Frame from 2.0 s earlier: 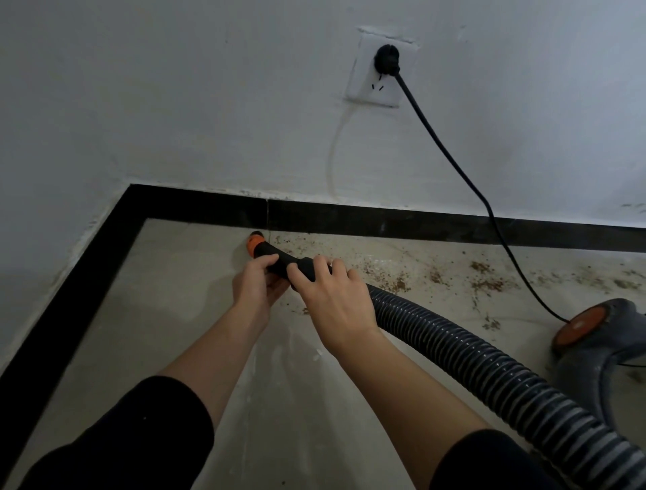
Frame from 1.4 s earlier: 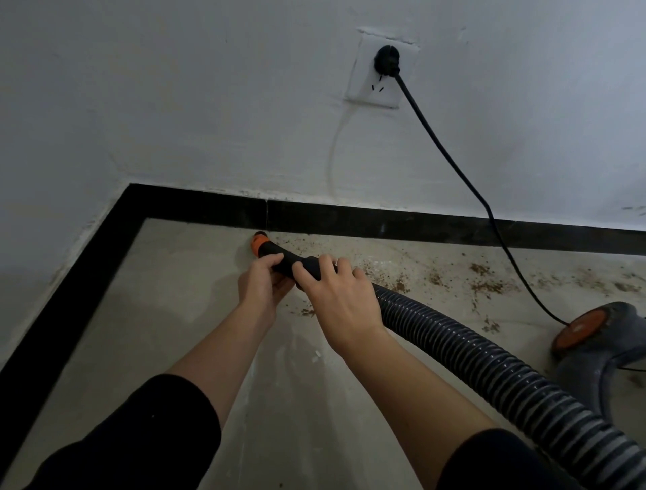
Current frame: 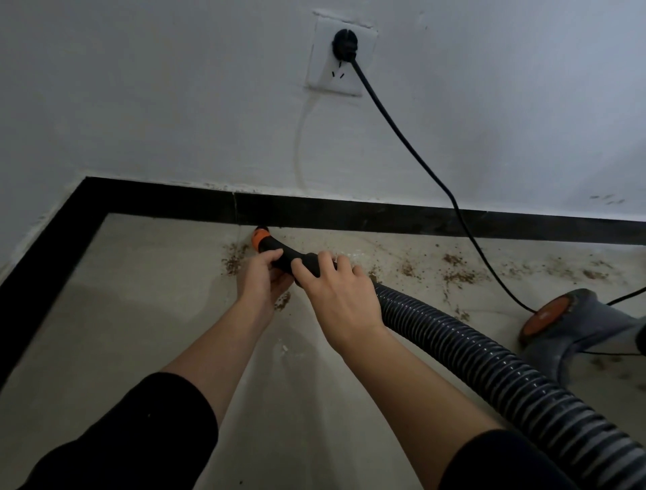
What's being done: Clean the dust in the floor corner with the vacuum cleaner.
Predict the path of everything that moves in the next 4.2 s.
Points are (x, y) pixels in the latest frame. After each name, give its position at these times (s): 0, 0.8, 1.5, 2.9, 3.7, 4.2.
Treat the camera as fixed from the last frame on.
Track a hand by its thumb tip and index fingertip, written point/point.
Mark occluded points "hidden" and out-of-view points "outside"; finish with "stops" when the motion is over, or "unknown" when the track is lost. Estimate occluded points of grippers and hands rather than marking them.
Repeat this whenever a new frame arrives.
black ribbed vacuum hose with orange-tipped nozzle: (407, 315) (433, 320) (392, 343) (411, 353) (397, 346) (403, 342)
left hand: (282, 253)/(284, 252) (308, 257)/(307, 257) (230, 291)/(237, 288) (245, 305)/(254, 301) (240, 295)/(249, 292) (251, 287)/(258, 286)
right hand: (324, 296)/(299, 246) (350, 301)/(326, 250) (283, 331)/(247, 284) (295, 345)/(258, 300) (289, 334)/(252, 287) (300, 326)/(264, 280)

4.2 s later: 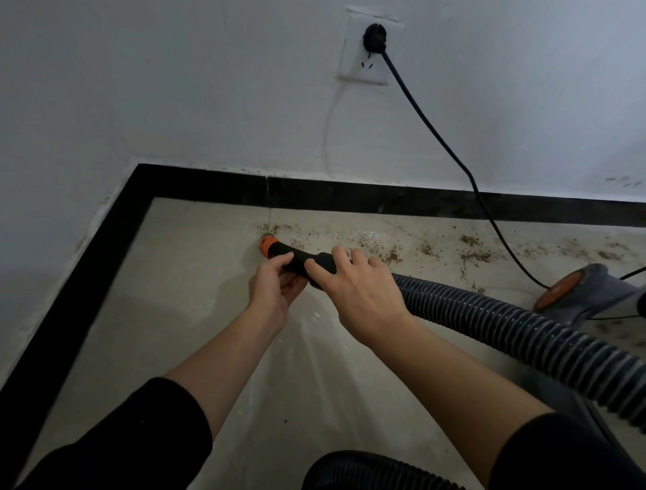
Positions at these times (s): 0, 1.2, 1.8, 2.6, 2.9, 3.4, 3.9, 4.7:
black ribbed vacuum hose with orange-tipped nozzle: (428, 300) (417, 289) (404, 286) (429, 292) (441, 295) (461, 301) (478, 303) (440, 288)
left hand: (292, 256)/(296, 257) (289, 245)/(294, 245) (278, 243)/(282, 244) (302, 242)/(306, 244) (312, 245)/(316, 245) (332, 246)/(334, 246) (347, 246)/(348, 248) (316, 238)/(319, 240)
right hand: (339, 285)/(309, 245) (333, 276)/(305, 234) (323, 272)/(295, 229) (346, 276)/(320, 232) (356, 278)/(332, 233) (377, 279)/(353, 235) (392, 281)/(368, 236) (360, 270)/(337, 227)

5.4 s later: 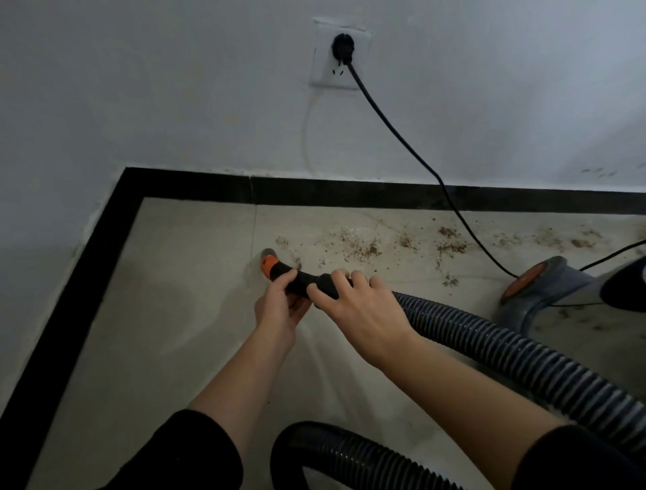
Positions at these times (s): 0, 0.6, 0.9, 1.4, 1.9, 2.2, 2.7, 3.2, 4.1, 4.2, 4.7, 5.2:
black ribbed vacuum hose with orange-tipped nozzle: (431, 319) (454, 324) (477, 331) (501, 329) (496, 324) (459, 314) (433, 303) (444, 300) (461, 306) (469, 308) (507, 320) (548, 338)
left hand: (298, 273)/(299, 277) (308, 289)/(310, 293) (327, 293)/(329, 297) (354, 284)/(355, 290) (348, 280)/(351, 285) (318, 276)/(319, 281) (302, 267)/(303, 271) (312, 263)/(314, 268) (328, 260)/(330, 264) (336, 261)/(337, 265) (366, 266)/(368, 271) (397, 273)/(398, 278)
right hand: (345, 307)/(311, 269) (360, 319)/(320, 285) (380, 327)/(342, 291) (405, 324)/(369, 287) (403, 324)/(368, 287) (362, 305)/(327, 273) (344, 296)/(309, 263) (353, 291)/(322, 258) (372, 291)/(341, 256) (380, 292)/(349, 258) (412, 302)/(382, 263) (443, 310)/(414, 272)

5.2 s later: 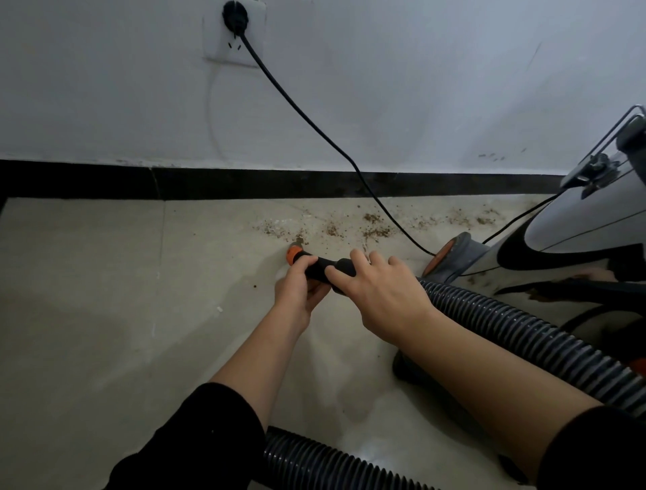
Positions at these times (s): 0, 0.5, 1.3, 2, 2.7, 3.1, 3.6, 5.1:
black ribbed vacuum hose with orange-tipped nozzle: (452, 305) (462, 303) (404, 287) (422, 287) (445, 288) (406, 274) (388, 269) (453, 296)
left hand: (317, 259)/(320, 264) (332, 256)/(334, 262) (276, 247)/(280, 256) (301, 242)/(304, 251) (328, 238)/(330, 248) (291, 230)/(292, 240) (274, 226)/(276, 236) (342, 237)/(343, 246)
right hand: (359, 291)/(328, 255) (370, 286)/(341, 252) (318, 277)/(287, 241) (341, 274)/(314, 238) (364, 271)/(340, 233) (328, 261)/(303, 224) (313, 258)/(288, 222) (377, 273)/(356, 234)

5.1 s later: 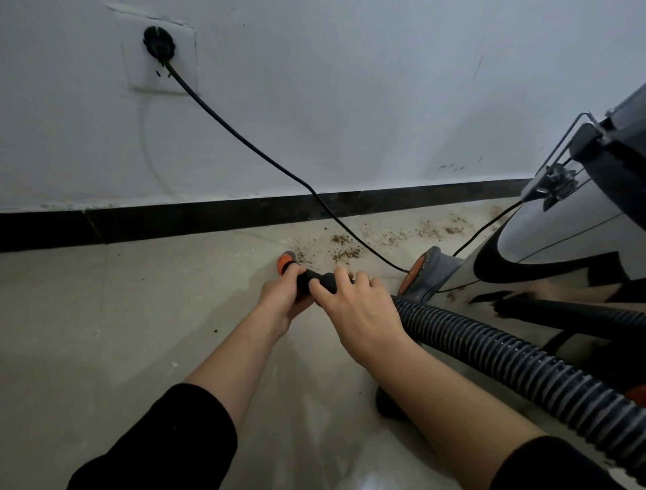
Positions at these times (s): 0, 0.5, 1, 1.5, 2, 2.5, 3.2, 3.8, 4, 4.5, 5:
black ribbed vacuum hose with orange-tipped nozzle: (428, 324) (451, 334) (475, 355) (431, 368) (443, 380) (488, 384) (495, 365) (480, 346) (470, 338) (459, 323) (451, 322)
left hand: (305, 268)/(308, 277) (323, 278)/(330, 287) (327, 305)/(335, 312) (263, 335)/(272, 341) (262, 357)/(267, 362) (334, 325)/(339, 333) (360, 301)/(365, 311) (355, 287)/(359, 291) (349, 280)/(351, 287) (345, 268)/(347, 279) (333, 269)/(336, 277)
right hand: (344, 308)/(317, 267) (364, 319)/(337, 280) (372, 343)/(339, 303) (319, 379)/(273, 343) (328, 400)/(274, 364) (378, 371)/(349, 332) (396, 341)/(374, 302) (390, 323)/(370, 287) (383, 315)/(364, 279) (378, 306)/(358, 265) (368, 303)/(348, 267)

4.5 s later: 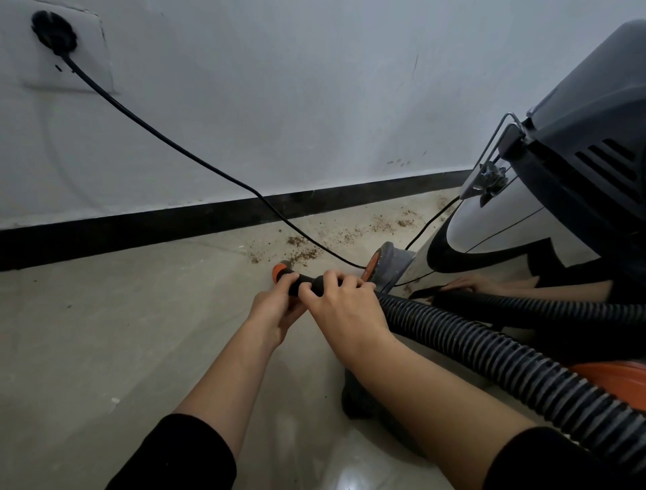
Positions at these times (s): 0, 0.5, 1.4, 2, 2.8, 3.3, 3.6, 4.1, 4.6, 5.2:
black ribbed vacuum hose with orange-tipped nozzle: (413, 319) (406, 319) (381, 308) (362, 299) (384, 305) (389, 310) (395, 320) (411, 334) (412, 347) (445, 372)
left hand: (300, 273)/(303, 285) (288, 276)/(292, 284) (268, 263)/(269, 274) (262, 254)/(265, 265) (291, 257)/(292, 265) (300, 260)/(303, 267) (302, 270)/(303, 274) (313, 282)/(311, 285) (310, 297)/(309, 300) (333, 317)/(332, 316)
right hand: (334, 312)/(312, 271) (324, 310)/(301, 274) (303, 300)/(279, 261) (293, 290)/(269, 251) (316, 289)/(297, 252) (321, 291)/(305, 256) (324, 296)/(310, 265) (339, 312)/(322, 275) (332, 324)/(318, 291) (361, 349)/(344, 313)

